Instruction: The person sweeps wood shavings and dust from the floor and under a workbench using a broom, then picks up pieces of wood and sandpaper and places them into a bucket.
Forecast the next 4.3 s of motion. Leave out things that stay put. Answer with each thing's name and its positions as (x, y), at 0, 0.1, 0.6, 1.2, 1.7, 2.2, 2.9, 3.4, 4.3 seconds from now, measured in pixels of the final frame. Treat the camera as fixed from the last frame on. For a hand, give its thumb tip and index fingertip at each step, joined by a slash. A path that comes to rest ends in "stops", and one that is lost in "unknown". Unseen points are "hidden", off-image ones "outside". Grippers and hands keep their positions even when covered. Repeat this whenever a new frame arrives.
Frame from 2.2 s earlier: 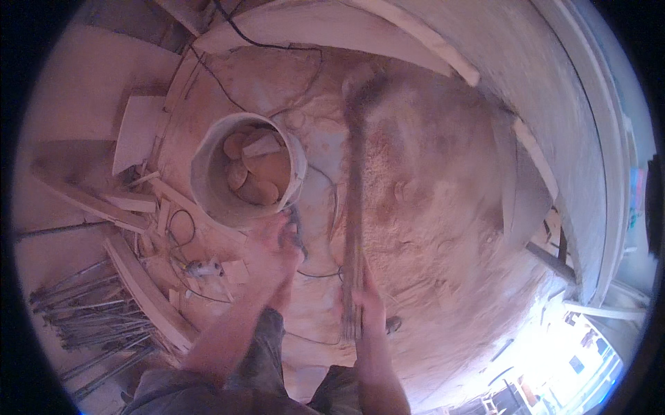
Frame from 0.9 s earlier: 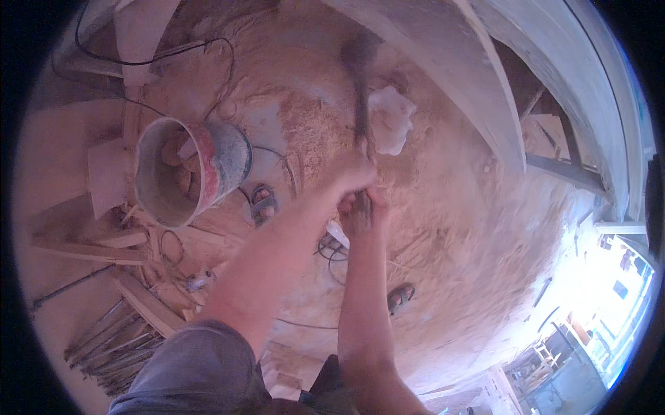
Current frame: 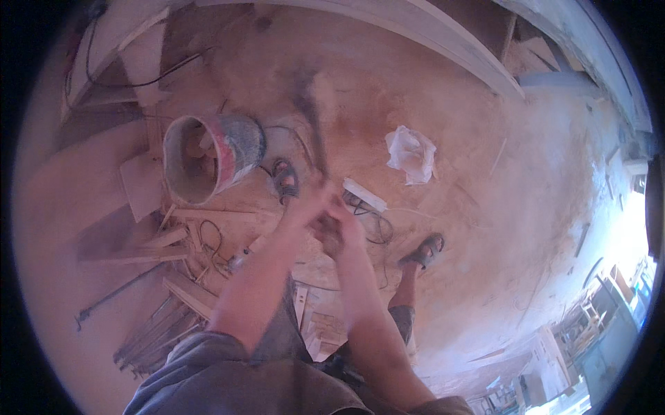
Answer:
bundled-stick broom: (317, 150) (359, 186) (276, 112) (409, 165) (311, 19) (332, 18) outside (343, 81) (376, 122)
dusty red and dark green bucket: (211, 156) (211, 156) (211, 156) (209, 158) (221, 164) (239, 159) (244, 151) (237, 163) (224, 159)
left hand: (337, 187)/(334, 183) (363, 215)/(355, 204) (266, 186)/(267, 179) (229, 189)/(232, 190) (252, 189)/(256, 188) (266, 199)/(268, 201) (267, 202)/(268, 206) (270, 198)/(267, 202) (261, 191)/(255, 195)
right hand: (332, 204)/(328, 192) (362, 242)/(357, 227) (282, 160)/(282, 151) (406, 241)/(413, 222) (320, 46)/(325, 26) (320, 23)/(326, 12) (323, 18)/(329, 15) (384, 140)/(368, 100) (435, 216)/(427, 171)

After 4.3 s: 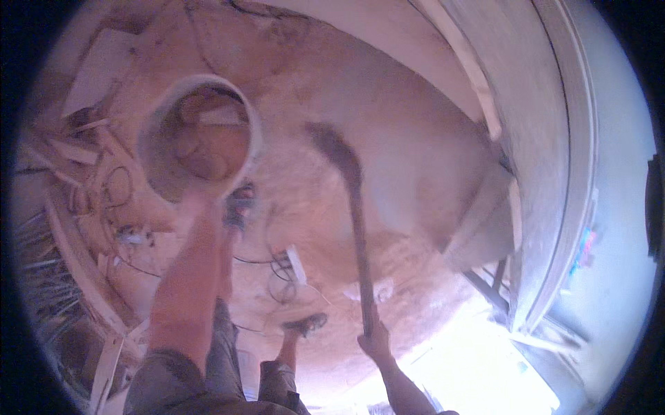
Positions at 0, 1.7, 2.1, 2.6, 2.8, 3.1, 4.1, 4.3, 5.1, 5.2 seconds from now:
bundled-stick broom: (359, 228) (453, 200) (366, 312) (430, 245) (430, 266) (388, 327) (271, 259) (269, 203) (336, 347) (331, 350)
dusty red and dark green bucket: (201, 140) (201, 135) (209, 119) (334, 75) (383, 111) stops
left hand: (208, 198)/(197, 195) (188, 190)/(180, 178) (196, 171)/(181, 164) (302, 95)/(304, 75) (324, 137)/(323, 119) (360, 325)/(351, 314) (271, 286)/(266, 278) (263, 229)/(261, 223) (317, 364)/(316, 340) (313, 373)/(312, 350)
right hand: (362, 325)/(374, 294) (408, 246)/(424, 234) (333, 388)/(355, 366) (410, 275)/(409, 261) (413, 290)/(407, 283) (359, 368)/(363, 345) (277, 345)/(280, 307) (263, 281)/(266, 247) (309, 391)/(317, 371) (302, 402)/(310, 380)

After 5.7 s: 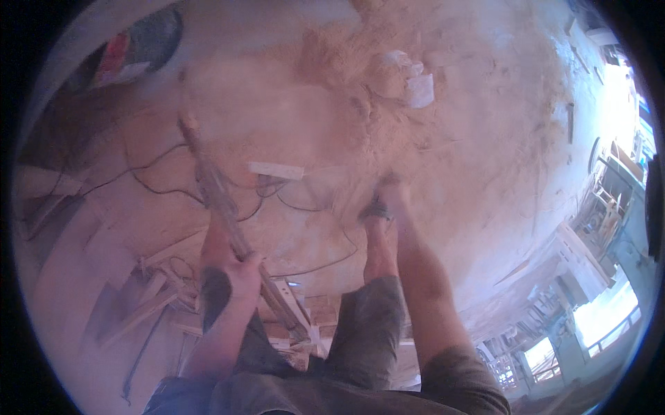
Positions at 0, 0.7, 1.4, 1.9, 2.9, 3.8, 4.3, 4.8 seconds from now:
bundled-stick broom: (229, 223) (223, 171) (218, 169) (211, 174) (206, 169) (207, 181) (194, 217) (145, 205)
crumpled white sandpaper sheet: (408, 80) (408, 80) (392, 119) (355, 142) (329, 133) (368, 125) (394, 129) (92, 109)
left hand: (257, 255)/(247, 241) (244, 188)/(235, 181) (241, 185)/(234, 183) (234, 185)/(228, 185) (229, 185)/(225, 181) (224, 191)/(221, 189) (207, 216)/(207, 212) (168, 210)/(162, 206)
right hand: (379, 182)/(384, 173) (359, 113)/(366, 109) (392, 129)/(391, 122) (337, 170)/(332, 157) (328, 127)/(337, 119) (374, 134)/(382, 121) (393, 136)/(402, 119) (118, 76)/(92, 83)

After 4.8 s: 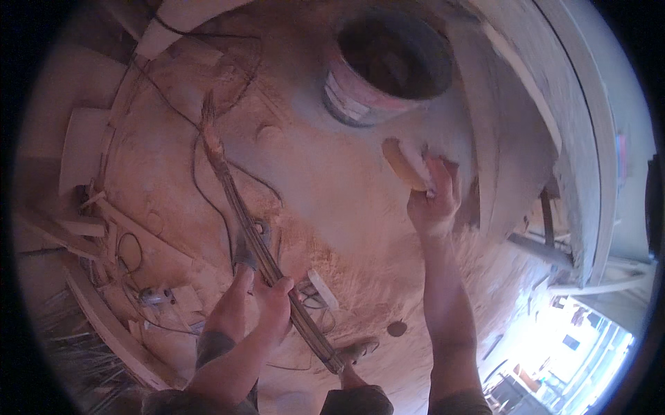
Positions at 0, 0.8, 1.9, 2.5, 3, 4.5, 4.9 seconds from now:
bundled-stick broom: (253, 237) (213, 220) (200, 215) (194, 194) (197, 213) (211, 202) (196, 187)
crumpled white sandpaper sheet: (409, 166) (399, 70) hidden hidden hidden hidden hidden
round sanding disc: (269, 138) (269, 138) (273, 136) (276, 127) (265, 151) hidden hidden
left hand: (290, 281)/(277, 265) (254, 244)/(238, 240) (234, 239)/(224, 236) (230, 227)/(221, 224) (233, 237)/(225, 236) (253, 229)/(243, 228) (233, 202)/(226, 203)
right hand: (428, 176)/(432, 151) (411, 90)/(415, 58) (277, 150)/(271, 131) (271, 121)/(268, 110) (266, 154)/(265, 139) (398, 70)/(415, 66) (364, 42)/(376, 27)

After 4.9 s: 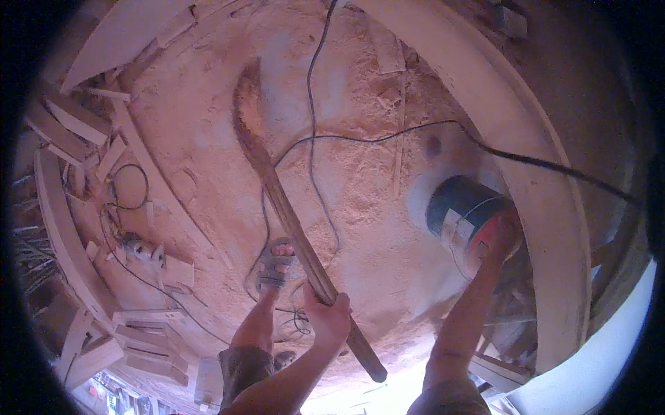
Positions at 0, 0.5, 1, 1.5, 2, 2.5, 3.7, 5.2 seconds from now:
bundled-stick broom: (291, 228) (291, 203) (304, 218) (304, 251) (302, 249) (320, 282) (302, 352) (339, 395)
dark round sanding disc: (432, 147) (432, 147) (459, 148) (403, 181) (453, 230) (496, 280) hidden hidden
left hand: (345, 297)/(330, 283) (344, 293)/(325, 275) (349, 299)/(332, 285) (348, 320)/(336, 310) (346, 322)/(334, 308) (348, 331)/(338, 320) (281, 369)/(279, 359) (320, 408)/(319, 394)
right hand: (507, 226)/(523, 227) (401, 108)/(405, 91) (429, 148)/(437, 139) (379, 168)/(388, 164) (377, 163)/(391, 140) (482, 287)/(503, 290) (372, 404)/(371, 403) outside/(321, 413)

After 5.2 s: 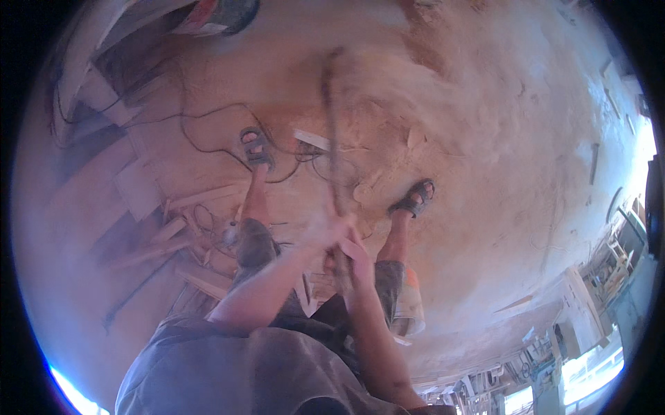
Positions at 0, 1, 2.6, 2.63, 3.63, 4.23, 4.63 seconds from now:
bundled-stick broom: (336, 176) (431, 219) (229, 193) (208, 177) (291, 124) (261, 141) (347, 171)
white power strip: (314, 140) (313, 143) (291, 251) (293, 249) (265, 246) (279, 252) (283, 260)
left hand: (356, 219)/(345, 200) (314, 148)/(310, 146) (295, 249)/(277, 250) (296, 248)/(278, 248) (271, 244)/(251, 241) (286, 253)/(264, 250) (291, 262)/(269, 257)
right hand: (350, 239)/(345, 224) (425, 304)/(421, 283) (259, 228)/(257, 223) (236, 207)/(232, 212) (345, 159)/(330, 156) (303, 188)/(295, 158) (401, 255)/(402, 215)

